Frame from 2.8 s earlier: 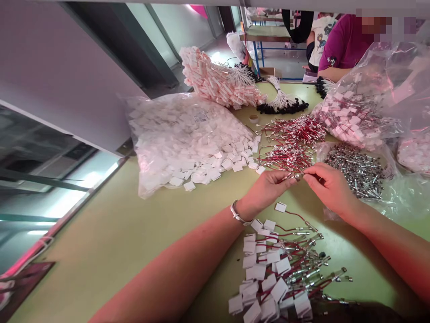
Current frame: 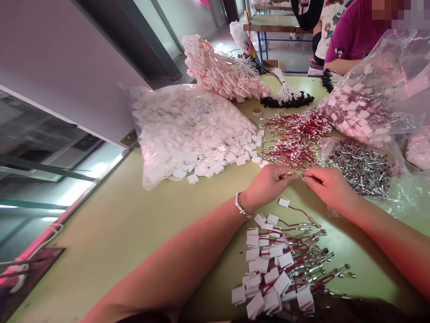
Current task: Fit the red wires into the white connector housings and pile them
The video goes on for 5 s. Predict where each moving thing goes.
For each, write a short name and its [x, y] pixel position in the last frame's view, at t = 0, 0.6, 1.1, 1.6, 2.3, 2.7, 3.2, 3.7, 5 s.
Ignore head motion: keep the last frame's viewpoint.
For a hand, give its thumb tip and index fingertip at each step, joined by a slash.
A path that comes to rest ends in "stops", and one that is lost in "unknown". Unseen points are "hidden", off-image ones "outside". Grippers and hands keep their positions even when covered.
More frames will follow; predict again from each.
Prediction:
red wire with metal terminals: [294, 176] [286, 176] [293, 185] [292, 187] [295, 191] [294, 195] stops
red wire with metal terminals: hidden hidden hidden hidden hidden [291, 168] [289, 171] [295, 177] [285, 198]
right hand: [303, 179]/[302, 185] [289, 211]/[290, 210] [331, 168]/[329, 171] [334, 163]/[333, 165] [307, 189]/[308, 194] [325, 166]/[316, 166] [328, 164]/[327, 166] [309, 180]/[306, 183] [332, 165]/[331, 169]

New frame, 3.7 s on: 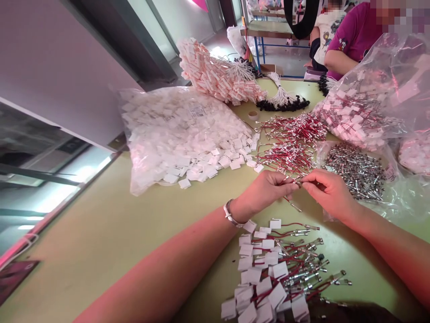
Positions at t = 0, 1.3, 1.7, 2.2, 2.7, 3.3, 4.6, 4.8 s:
red wire with metal terminals: [290, 181] [279, 203] stops
red wire with metal terminals: hidden [286, 166] [289, 173] [293, 182] [293, 190] [286, 195] stops
red wire with metal terminals: hidden hidden hidden hidden hidden [285, 178] [300, 190] [291, 201]
left hand: [300, 187]/[292, 199] [286, 165]/[285, 179] [291, 176]/[293, 185] [296, 184]/[295, 195] [292, 194]/[291, 195] [286, 175]/[288, 185] [301, 186]/[302, 188] [294, 173]/[300, 172]
right hand: [305, 184]/[302, 187] [327, 169]/[327, 173] [331, 168]/[332, 170] [304, 185]/[298, 188] [316, 177]/[310, 178] [326, 168]/[326, 170] [305, 194]/[305, 201] [303, 193]/[303, 199]

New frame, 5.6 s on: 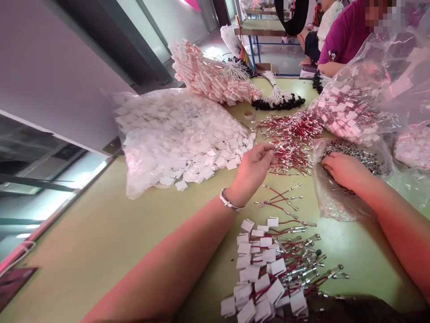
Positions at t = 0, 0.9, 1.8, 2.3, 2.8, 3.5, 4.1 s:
red wire with metal terminals: [277, 146] [291, 176] [280, 189] [276, 191] stops
red wire with metal terminals: hidden hidden hidden [275, 160] [290, 179] [294, 183] [293, 188]
left hand: [271, 154]/[276, 151] [295, 176]/[291, 188] [283, 163]/[286, 171] [277, 159]/[278, 172] [294, 179]/[291, 191] [294, 190]/[289, 195] [291, 190]/[287, 196]
right hand: [327, 165]/[324, 168] [303, 178]/[297, 182] [296, 191]/[294, 195] [322, 163]/[324, 166] [305, 172]/[303, 174] [301, 185]/[308, 195] [297, 190]/[307, 199]

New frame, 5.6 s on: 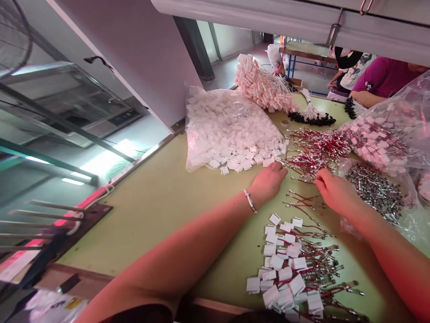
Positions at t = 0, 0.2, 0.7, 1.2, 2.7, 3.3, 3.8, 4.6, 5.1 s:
red wire with metal terminals: [302, 198] [302, 198] [302, 198] [302, 198] hidden [304, 192] [308, 189] [309, 192] [309, 223]
red wire with metal terminals: [304, 196] [304, 196] [309, 190] [307, 190] [311, 223] [311, 223] [311, 223] [311, 223] hidden
white connector housing: [279, 165] [280, 166] [290, 180] [295, 185] [297, 220] [297, 220] [297, 220] [297, 220] hidden
white connector housing: hidden hidden hidden hidden hidden [278, 168] [294, 183] [300, 189] [297, 220]
left hand: [280, 175]/[284, 177] [278, 177]/[285, 173] [294, 175]/[294, 177] [297, 180]/[297, 181] [290, 222]/[279, 223] [278, 170]/[280, 170] [294, 177]/[292, 177] [304, 191]/[297, 188] [277, 164]/[274, 167]
right hand: [317, 182]/[315, 184] [319, 188]/[316, 190] [313, 191]/[312, 198] [311, 192]/[308, 198] [297, 206]/[300, 207] [306, 190]/[305, 194] [310, 191]/[309, 196] [307, 193]/[310, 201] [301, 213]/[302, 221]

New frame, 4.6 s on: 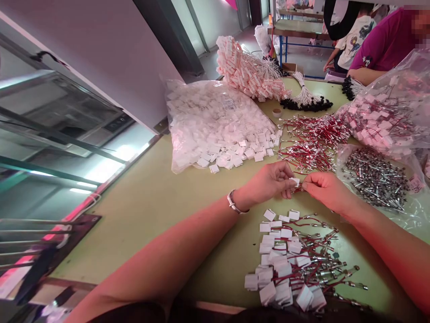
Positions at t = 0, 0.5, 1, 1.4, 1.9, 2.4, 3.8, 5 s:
red wire with metal terminals: [304, 185] [306, 217] hidden hidden hidden hidden hidden hidden
red wire with metal terminals: [298, 190] [298, 190] [298, 190] [298, 190] [298, 190] hidden [299, 175] [302, 181]
red wire with metal terminals: hidden [301, 183] [302, 173] [303, 180] [298, 184] [302, 183] hidden hidden
white connector housing: [295, 182] [294, 215] stops
white connector housing: hidden [270, 152] [260, 159] [265, 158] [286, 176] [294, 183] [282, 221] [282, 221]
white connector housing: hidden hidden hidden hidden hidden hidden [255, 154] [290, 179]
left hand: [299, 184]/[291, 181] [269, 156]/[267, 160] [262, 159]/[260, 162] [263, 164]/[268, 158] [291, 169]/[293, 174] [296, 177]/[296, 182] [256, 156]/[256, 155] [292, 174]/[293, 176]
right hand: [303, 186]/[306, 194] [297, 207]/[299, 215] [304, 176]/[304, 179] [306, 183]/[304, 188] [303, 185]/[300, 191] [306, 182]/[306, 189] [307, 179]/[305, 182] [309, 183]/[309, 190]

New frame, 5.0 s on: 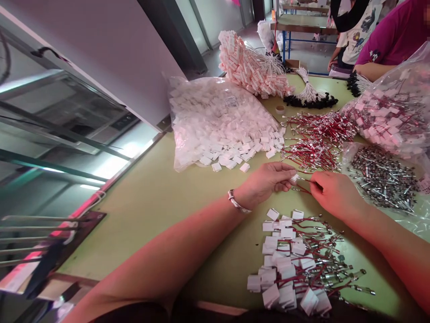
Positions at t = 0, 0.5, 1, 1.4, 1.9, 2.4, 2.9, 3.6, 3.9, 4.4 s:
red wire with metal terminals: [306, 180] [304, 194] [306, 215] hidden hidden hidden hidden hidden hidden hidden
red wire with metal terminals: [304, 189] [303, 190] [302, 190] [305, 189] [309, 184] [310, 189] [311, 193] [306, 217] hidden hidden
red wire with metal terminals: hidden hidden [301, 171] [301, 171] [301, 171] [301, 171] [301, 171] [301, 171] [300, 186] [306, 178]
white connector housing: [294, 179] [294, 197] [289, 204] stops
white connector housing: hidden hidden [271, 153] [273, 160] [296, 178] [295, 178] [298, 180] [294, 216] [298, 213] [298, 213]
white connector housing: hidden hidden hidden hidden hidden hidden hidden [247, 157] [251, 158] [287, 173]
left hand: [296, 173]/[297, 175] [298, 190]/[294, 189] [272, 157]/[273, 155] [276, 163]/[278, 160] [298, 177]/[302, 174] [296, 180]/[303, 175] [298, 184]/[305, 179] [255, 156]/[249, 159] [248, 168]/[248, 165] [288, 171]/[290, 168]
right hand: [314, 182]/[314, 189] [303, 200]/[307, 208] [308, 192]/[309, 195] [313, 180]/[312, 185] [310, 184]/[310, 191] [308, 186]/[311, 198] [307, 190]/[315, 198] [300, 211]/[311, 221] [304, 189]/[306, 189] [310, 183]/[309, 184]

